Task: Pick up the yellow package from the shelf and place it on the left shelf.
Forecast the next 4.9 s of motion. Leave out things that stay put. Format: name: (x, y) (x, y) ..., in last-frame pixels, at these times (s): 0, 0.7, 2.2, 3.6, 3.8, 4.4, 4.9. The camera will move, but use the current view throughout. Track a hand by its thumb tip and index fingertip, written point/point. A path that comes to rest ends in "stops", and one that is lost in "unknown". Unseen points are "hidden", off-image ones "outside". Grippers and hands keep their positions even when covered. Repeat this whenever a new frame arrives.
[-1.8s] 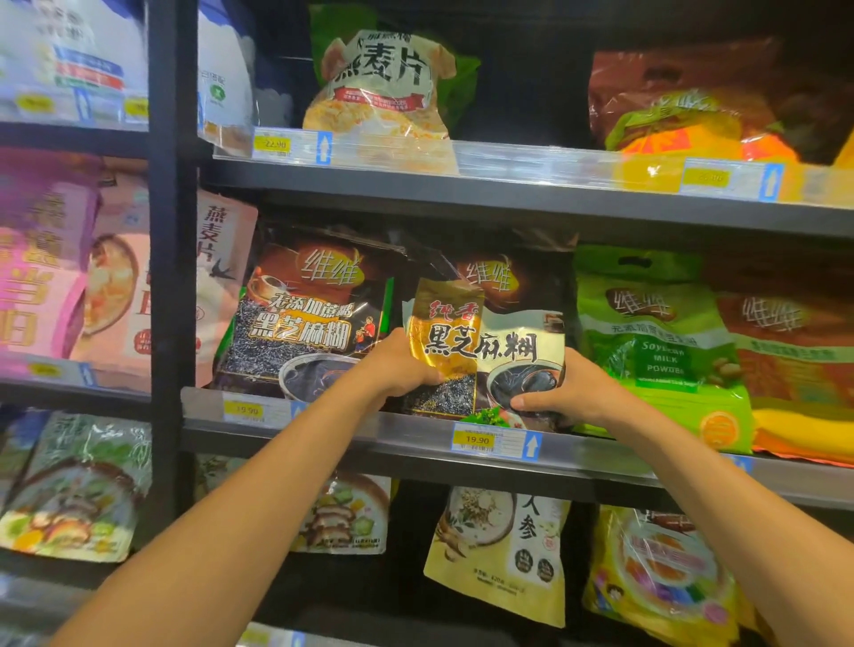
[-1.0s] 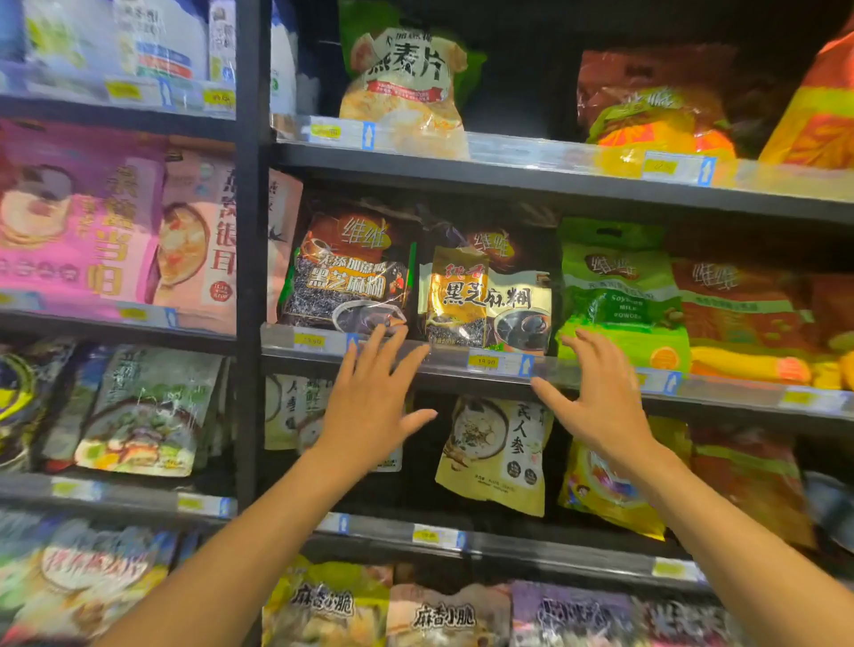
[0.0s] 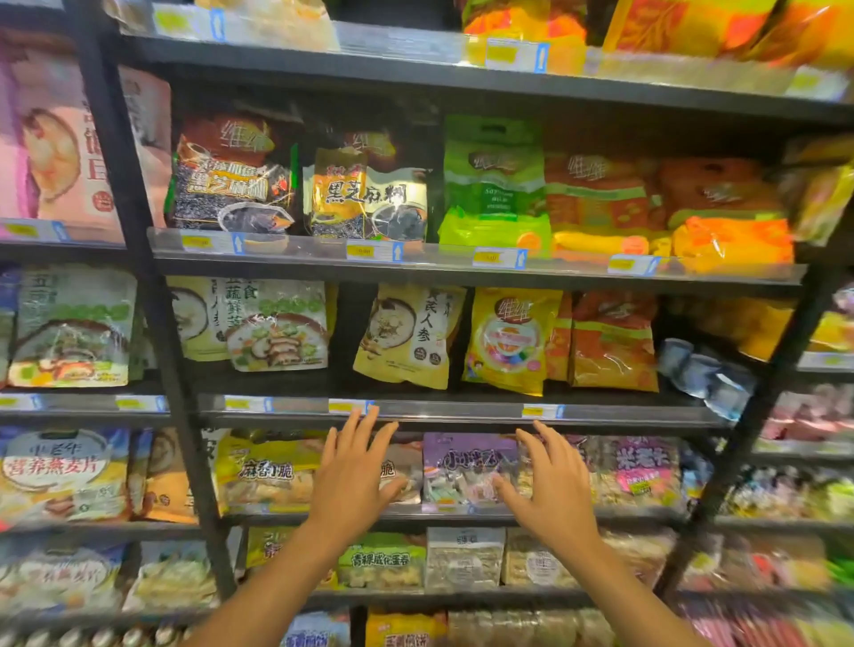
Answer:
yellow ginseng oatmeal package: (410, 334) (410, 334) (408, 343) (424, 508) (388, 532) (105, 630) outside
left hand: (407, 476)/(391, 424) (403, 400)/(378, 362) (389, 363)/(379, 355) (386, 583)/(348, 548) (351, 627)/(321, 589) outside outside
right hand: (495, 471)/(517, 434) (462, 391)/(482, 360) (432, 343)/(440, 344) (458, 513)/(448, 505) (425, 537)/(417, 531) (180, 611)/(187, 597) outside

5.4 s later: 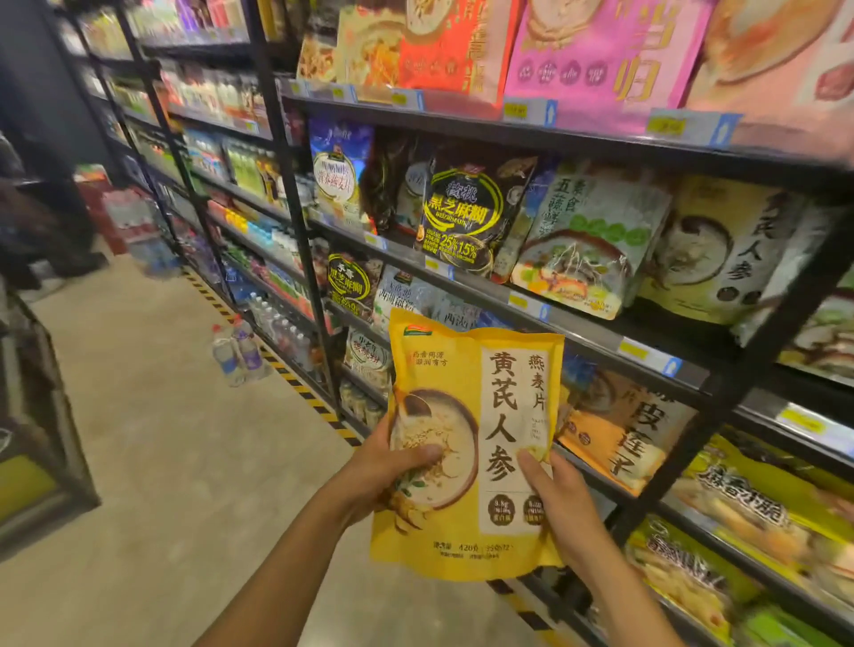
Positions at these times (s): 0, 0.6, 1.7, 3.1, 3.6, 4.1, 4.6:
yellow ginseng oatmeal package: (470, 447) (502, 331) (658, 272) (694, 283) (695, 283) (702, 278) (702, 278)
left hand: (440, 453)/(427, 416) (479, 328)/(463, 310) (646, 255)/(622, 268) (641, 296)/(628, 292) (648, 295)/(642, 289) (615, 297)/(634, 277) (566, 346)/(591, 310)
right hand: (521, 454)/(511, 442) (547, 348)/(549, 343) (632, 293)/(742, 290) (652, 316)/(733, 324) (655, 309)/(715, 334) (653, 313)/(701, 308) (604, 368)/(653, 357)

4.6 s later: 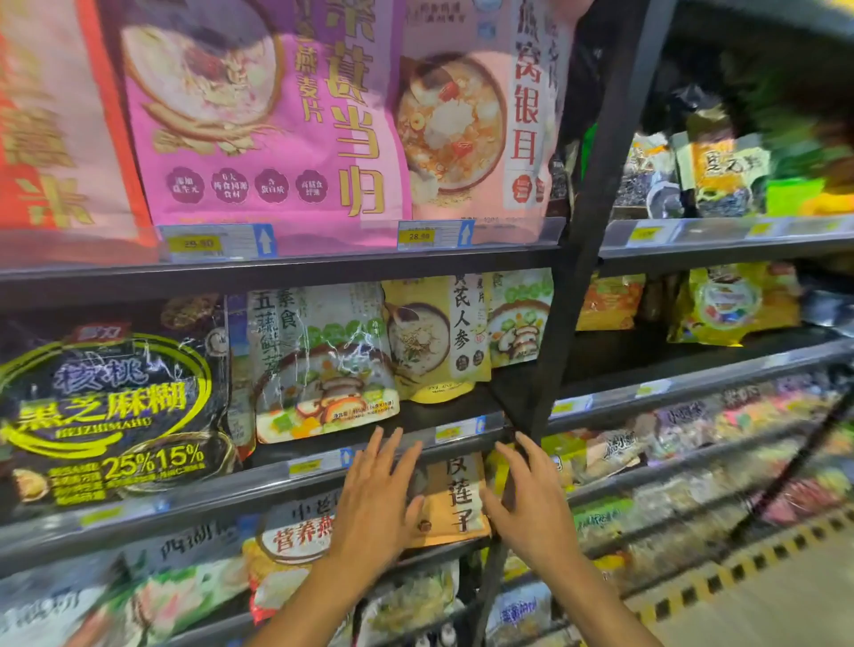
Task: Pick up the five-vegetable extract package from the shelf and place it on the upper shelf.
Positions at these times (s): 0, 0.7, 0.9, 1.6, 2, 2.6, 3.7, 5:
white-green five-vegetable package: (520, 316) (520, 316) (520, 316) (520, 316) (520, 316) (519, 327) (568, 325) (673, 368)
left hand: (425, 489)/(418, 433) (680, 546)/(653, 473) (727, 546)/(697, 472) (660, 428)/(629, 381) (611, 386)/(580, 352) (583, 372)/(542, 349) (554, 356)/(516, 348) (651, 403)/(616, 409)
right hand: (479, 485)/(497, 440) (777, 563)/(793, 501) (823, 557)/(831, 498) (718, 436)/(727, 388) (636, 371)/(636, 337) (550, 341)/(550, 338) (600, 322)/(586, 317) (711, 385)/(682, 387)

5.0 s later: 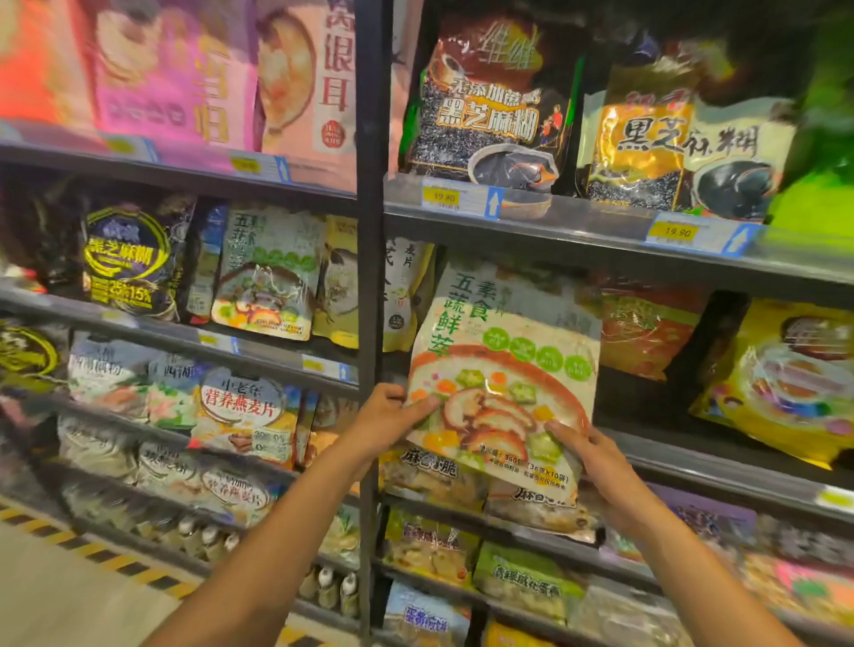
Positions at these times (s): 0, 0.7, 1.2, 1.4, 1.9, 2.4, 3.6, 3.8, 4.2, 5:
white-green five-vegetable package: (502, 380) (249, 618) outside outside outside outside (253, 289) (263, 284) (274, 291) (276, 294)
left hand: (441, 398)/(422, 396) (160, 645)/(183, 618) outside outside outside outside (187, 258)/(200, 266) (198, 246)/(209, 259) (211, 265)/(212, 273) (200, 276)/(204, 275)
right hand: (547, 423)/(542, 421) outside/(348, 615) outside/(100, 613) outside/(24, 587) outside outside/(41, 422) (237, 293)/(271, 295) (259, 286)/(280, 286) (267, 303)/(285, 304) (254, 313)/(283, 309)

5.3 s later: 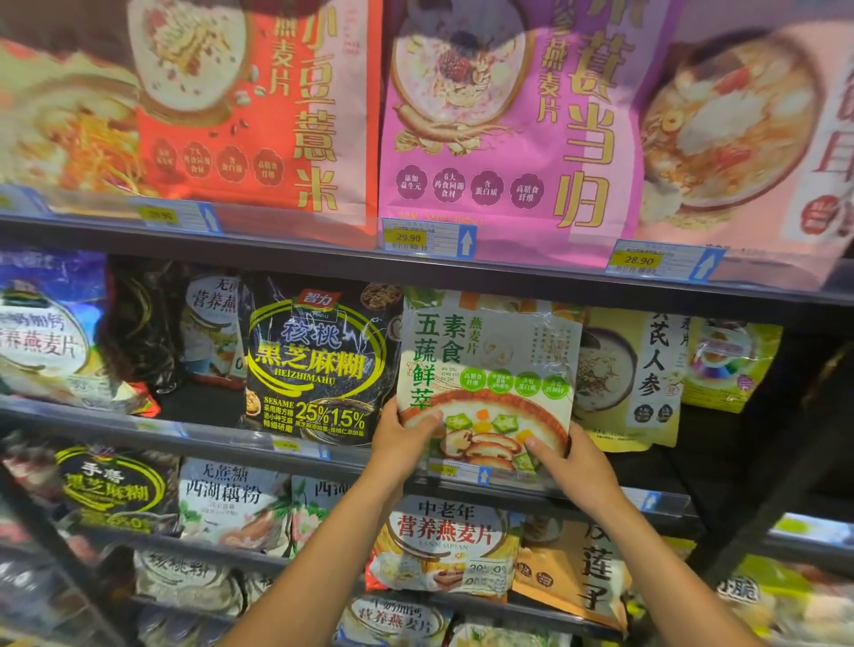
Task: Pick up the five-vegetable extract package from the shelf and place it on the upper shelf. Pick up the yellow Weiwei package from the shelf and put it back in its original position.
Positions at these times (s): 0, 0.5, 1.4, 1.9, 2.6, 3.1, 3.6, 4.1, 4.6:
left hand: (438, 411)/(420, 395) (410, 507)/(387, 459) outside/(621, 624) outside outside outside outside outside outside
right hand: (525, 437)/(540, 423) (536, 514)/(575, 483) outside outside outside outside outside outside outside

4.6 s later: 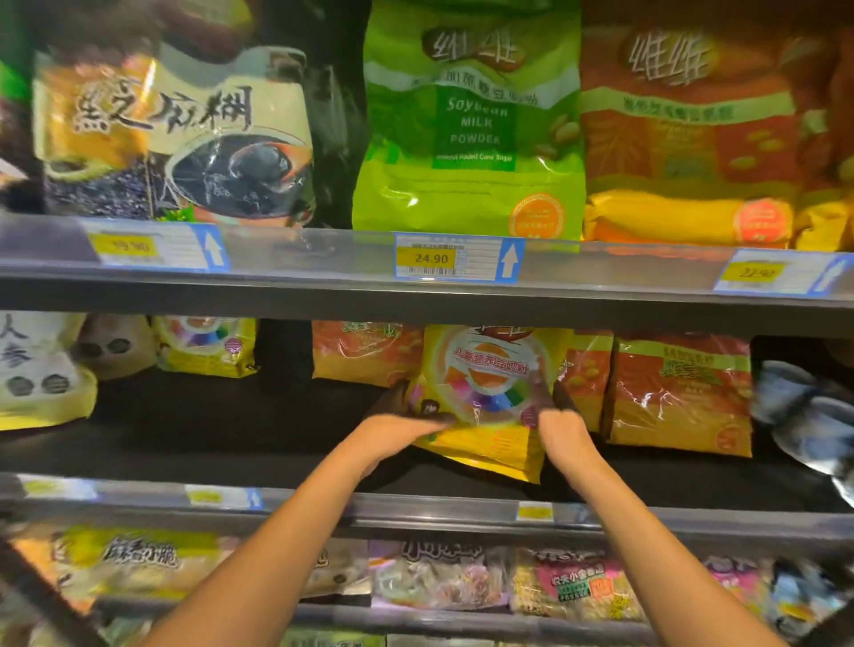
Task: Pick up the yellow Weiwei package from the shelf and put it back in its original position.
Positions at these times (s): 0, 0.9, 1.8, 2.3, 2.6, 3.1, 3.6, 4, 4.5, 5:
yellow Weiwei package: (487, 391) (235, 539) outside (27, 464) (99, 388) (150, 368) (171, 355) (180, 356) (176, 360) (147, 356)
left hand: (458, 420)/(427, 384) (167, 610)/(195, 551) outside outside (51, 426)/(46, 430) (113, 417)/(102, 388) (126, 403)/(110, 355) (137, 391)/(121, 356) (132, 391)/(119, 365) (101, 415)/(97, 383)
right hand: (551, 414)/(548, 408) (303, 534)/(293, 528) (30, 612)/(37, 619) (41, 542)/(130, 470) (112, 429)/(175, 400) (161, 402)/(196, 367) (188, 388)/(223, 344) (194, 378)/(232, 346) (193, 379)/(228, 351) (184, 397)/(238, 358)

